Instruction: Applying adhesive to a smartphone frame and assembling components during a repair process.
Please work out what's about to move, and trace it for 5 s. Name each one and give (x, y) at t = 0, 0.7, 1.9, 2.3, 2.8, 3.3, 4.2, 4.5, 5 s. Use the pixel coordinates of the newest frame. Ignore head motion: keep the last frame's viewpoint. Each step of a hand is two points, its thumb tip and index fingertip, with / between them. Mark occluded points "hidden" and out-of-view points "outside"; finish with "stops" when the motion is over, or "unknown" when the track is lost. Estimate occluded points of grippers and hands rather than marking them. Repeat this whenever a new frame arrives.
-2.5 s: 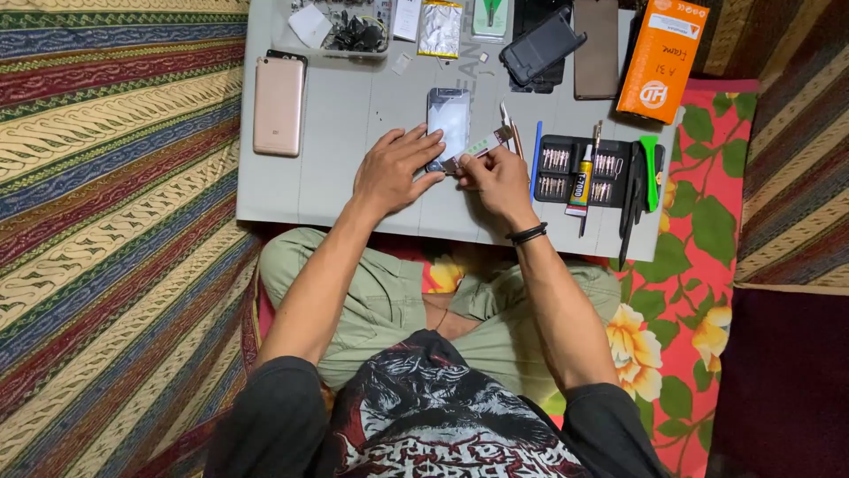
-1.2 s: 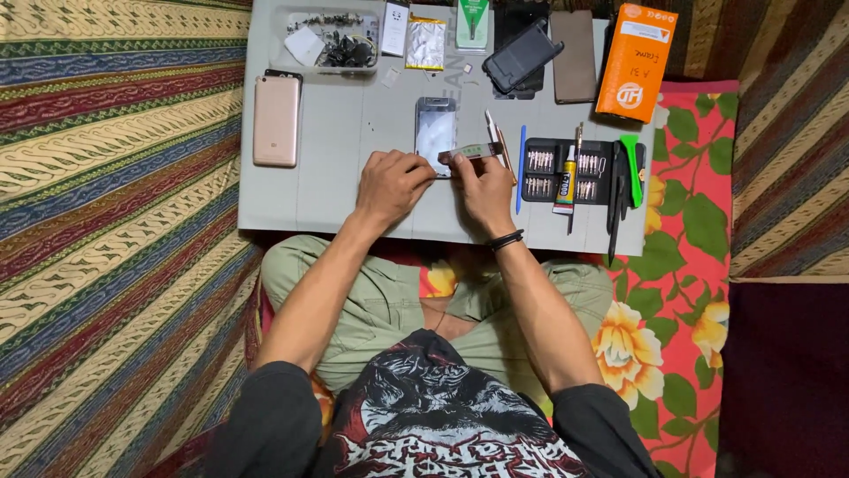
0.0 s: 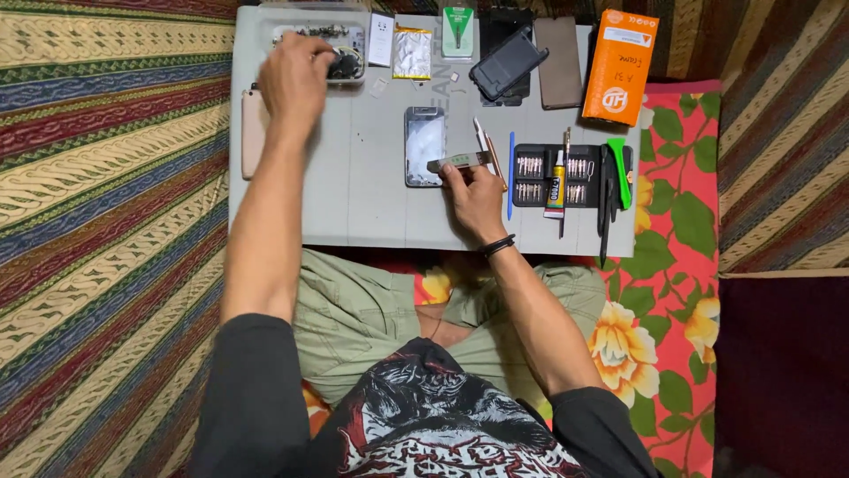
black smartphone with cracked screen: (424, 146) (424, 146) (408, 166) (415, 163) (413, 156) (415, 160) stops
flat metal pry tool with green lettering: (460, 161) (482, 155) (492, 157) stops
left hand: (326, 54)/(328, 52) (391, 112)/(418, 97) (415, 191)/(410, 145) (403, 181)/(425, 144) (397, 173)/(418, 134) (411, 181)/(418, 136) (418, 178)/(419, 136) stops
right hand: (445, 168)/(449, 173) (472, 157)/(470, 162) (488, 152)/(483, 149) stops

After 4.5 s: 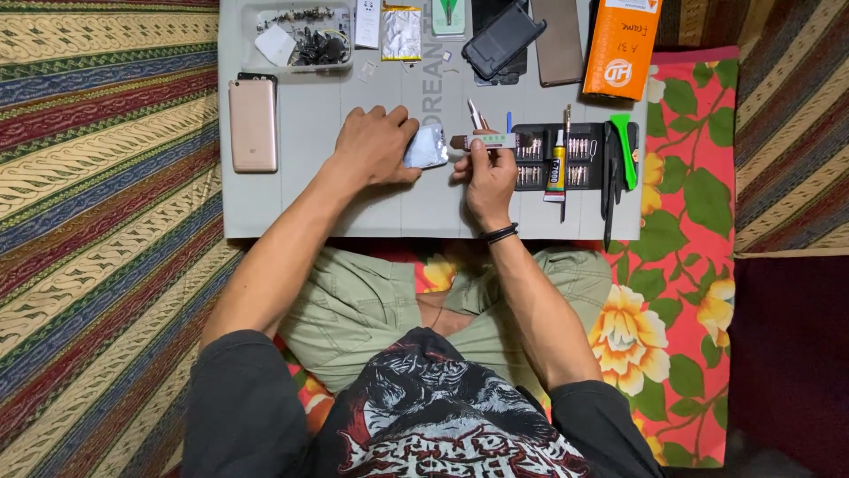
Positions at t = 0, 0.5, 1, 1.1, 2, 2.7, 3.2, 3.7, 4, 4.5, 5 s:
left hand: (413, 166)/(410, 123) (416, 167)/(411, 119) (427, 163)/(419, 119) (428, 162)/(422, 121) (427, 162)/(424, 117) (432, 158)/(427, 114) (433, 165)/(431, 120) (431, 173)/(432, 122) (425, 169)/(420, 129) (422, 166)/(412, 135) (409, 134)/(404, 123)

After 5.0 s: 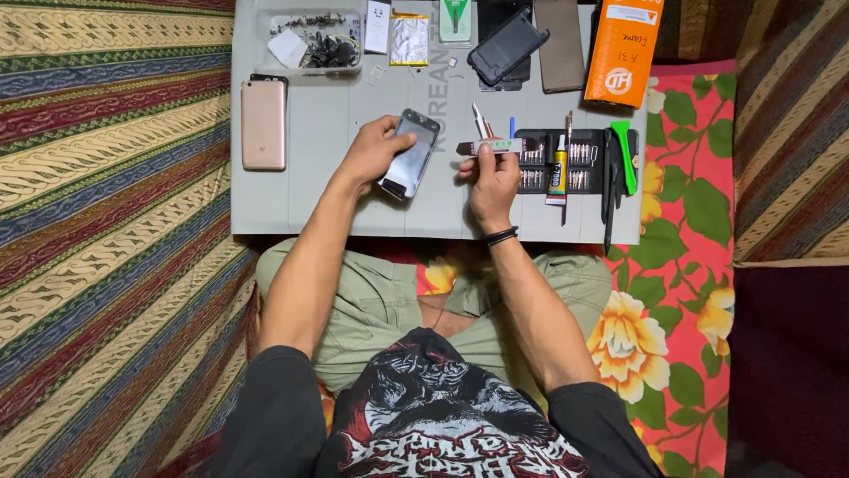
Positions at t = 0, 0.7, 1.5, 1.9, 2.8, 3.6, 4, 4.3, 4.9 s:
black smartphone with cracked screen: (409, 154) (376, 111) (333, 53) (416, 129) (422, 121) (420, 122) (422, 118) (428, 118) (450, 118)
flat metal pry tool with green lettering: (494, 146) (491, 147) (490, 150) (488, 154) (478, 157) (478, 152) (472, 151) (474, 147) (484, 142)
left hand: (414, 137)/(410, 128) (297, 18)/outside (329, 43)/(319, 25) (406, 110)/(402, 106) (405, 106)/(401, 108) (407, 108)/(400, 108) (419, 107)/(399, 99) (426, 111)/(402, 95) (449, 176)/(428, 113)
right hand: (486, 143)/(480, 148) (483, 148)/(479, 148) (481, 151)/(478, 145) (482, 157)/(476, 152) (448, 166)/(455, 161) (451, 160)/(456, 160) (448, 158)/(455, 165) (453, 153)/(457, 166) (462, 146)/(462, 165)

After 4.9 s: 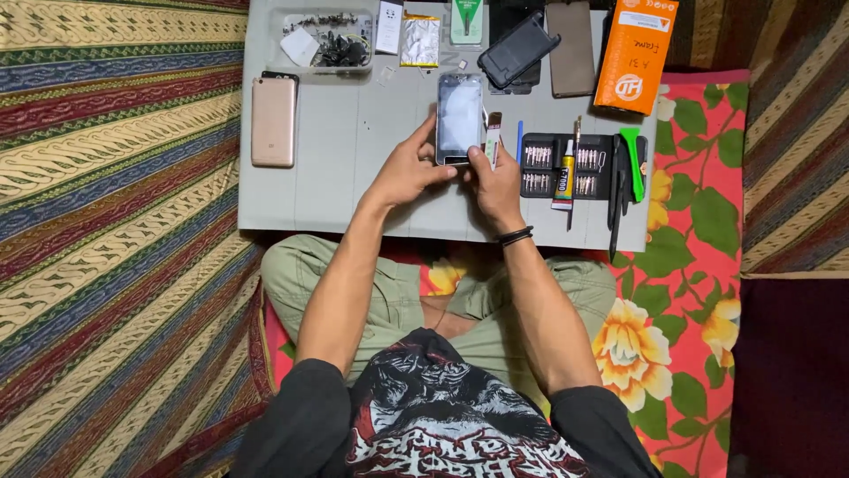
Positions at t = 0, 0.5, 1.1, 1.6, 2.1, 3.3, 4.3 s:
black smartphone with cracked screen: (459, 118) (458, 118) (458, 119) (459, 119) (457, 126) (439, 140) (433, 149)
flat metal pry tool with green lettering: (492, 143) (487, 143) (486, 143) (487, 145) (485, 151) (483, 157) (479, 160)
left hand: (457, 177)/(437, 113) (451, 163)/(436, 124) (449, 166)/(435, 126) (440, 153)/(435, 138) (440, 149)/(435, 139) (431, 117)/(423, 101) (436, 114)/(431, 112)
right hand: (470, 147)/(470, 166) (466, 149)/(471, 167) (464, 148)/(469, 162) (462, 149)/(471, 168) (467, 159)/(473, 173) (463, 163)/(463, 164) (457, 167)/(459, 165)

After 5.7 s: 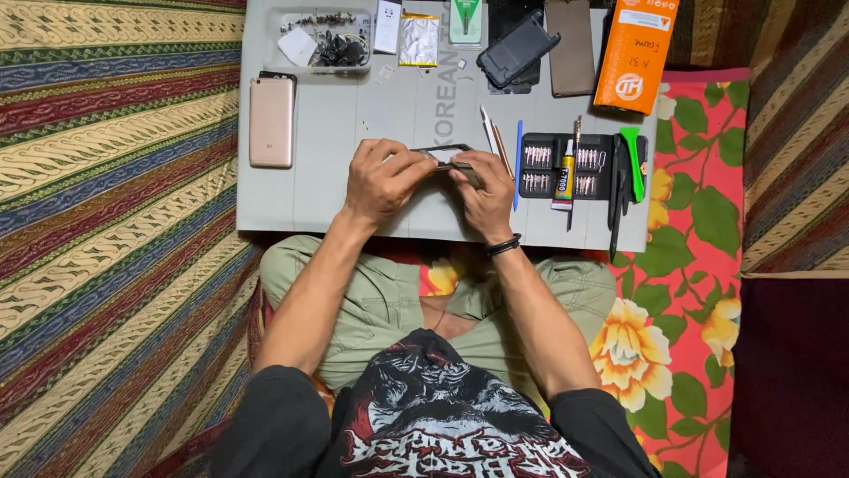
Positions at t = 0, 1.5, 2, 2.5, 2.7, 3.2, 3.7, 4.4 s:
black smartphone with cracked screen: (431, 158) (457, 152) (455, 150) (451, 157) (451, 160) stops
flat metal pry tool with green lettering: (468, 173) (519, 162) (519, 161) (521, 159) (520, 159) (519, 160) stops
left hand: (437, 166)/(432, 163) (444, 179)/(429, 145) (442, 184)/(409, 132) (433, 176)/(428, 168) (434, 175)/(430, 170) (437, 174)/(434, 165) stops
right hand: (450, 170)/(453, 161) (496, 153)/(503, 139) (497, 152)/(502, 139) (499, 153)/(496, 148) (499, 153)/(495, 151) (496, 153)/(492, 153) stops

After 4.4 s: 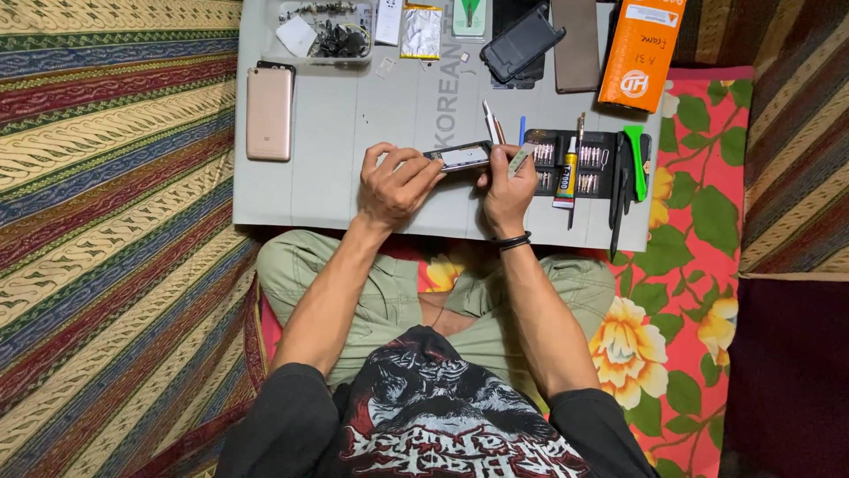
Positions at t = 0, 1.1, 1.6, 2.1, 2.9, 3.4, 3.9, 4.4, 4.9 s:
black smartphone with cracked screen: (451, 159) (457, 154) (457, 154) (455, 156) (457, 140) (447, 151) (444, 148) (424, 135) (406, 124)
flat metal pry tool with green lettering: (519, 158) (519, 162) (520, 159) (518, 160) (504, 154) (491, 157) (492, 158) (490, 155) (473, 162)
left hand: (443, 164)/(442, 162) (429, 162)/(432, 160) (429, 164)/(432, 157) (430, 164)/(432, 161) (439, 167)/(432, 156) (444, 157)/(442, 141) (454, 153)/(443, 139) (430, 134)/(420, 117) (411, 125)/(392, 106)
right hand: (497, 149)/(494, 151) (497, 152)/(493, 155) (497, 152)/(494, 154) (497, 152)/(493, 149) (480, 153)/(483, 140) (471, 158)/(471, 147) (470, 158)/(470, 151) (481, 153)/(477, 150) (465, 163)/(474, 138)

